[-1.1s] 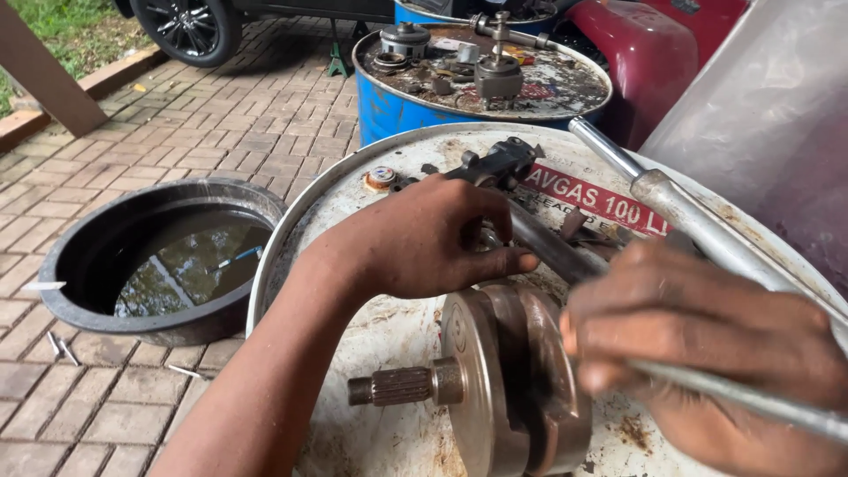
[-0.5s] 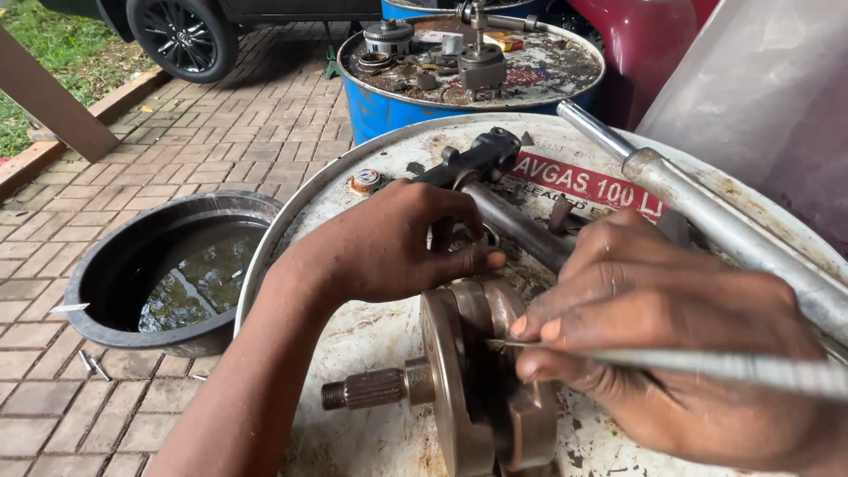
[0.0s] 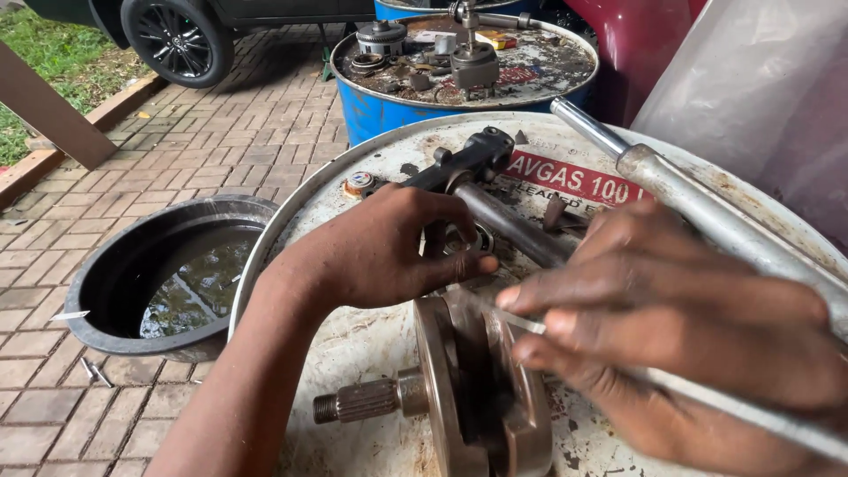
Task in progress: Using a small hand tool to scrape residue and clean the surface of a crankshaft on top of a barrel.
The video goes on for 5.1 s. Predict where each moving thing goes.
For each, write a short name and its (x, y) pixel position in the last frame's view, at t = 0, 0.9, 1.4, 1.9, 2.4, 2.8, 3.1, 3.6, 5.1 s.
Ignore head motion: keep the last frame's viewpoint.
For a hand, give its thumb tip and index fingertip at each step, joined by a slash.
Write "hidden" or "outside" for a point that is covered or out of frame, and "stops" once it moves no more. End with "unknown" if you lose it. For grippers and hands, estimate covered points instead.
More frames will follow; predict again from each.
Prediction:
thin metal-handled scraping brush: (659, 378) (646, 423) (665, 465) (658, 459) (649, 410) (654, 419) (665, 416) (660, 448) (654, 413)
right hand: (530, 332)/(555, 317) (500, 394)/(509, 373) (509, 440)/(548, 428) (510, 445)/(540, 418) (499, 396)/(528, 385) (493, 410)/(526, 391) (502, 414)/(525, 397) (510, 448)/(524, 420) (488, 392)/(504, 378)

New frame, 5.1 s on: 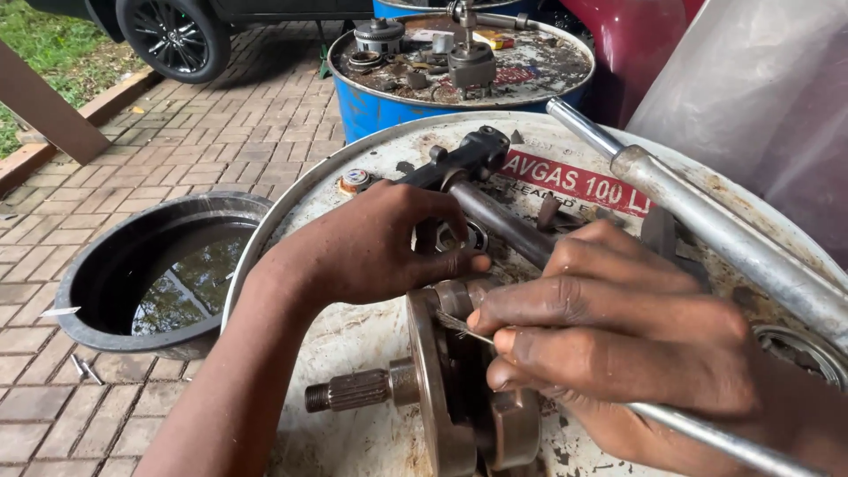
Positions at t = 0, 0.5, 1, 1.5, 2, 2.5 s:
thin metal-handled scraping brush: (636, 408) (636, 414) (636, 390) (636, 415) (634, 407) (619, 413)
right hand: (475, 387)/(491, 373) (497, 429)/(500, 407) (490, 412)/(498, 400) (489, 399)/(489, 392) (477, 402)/(496, 380) (465, 413)/(486, 381)

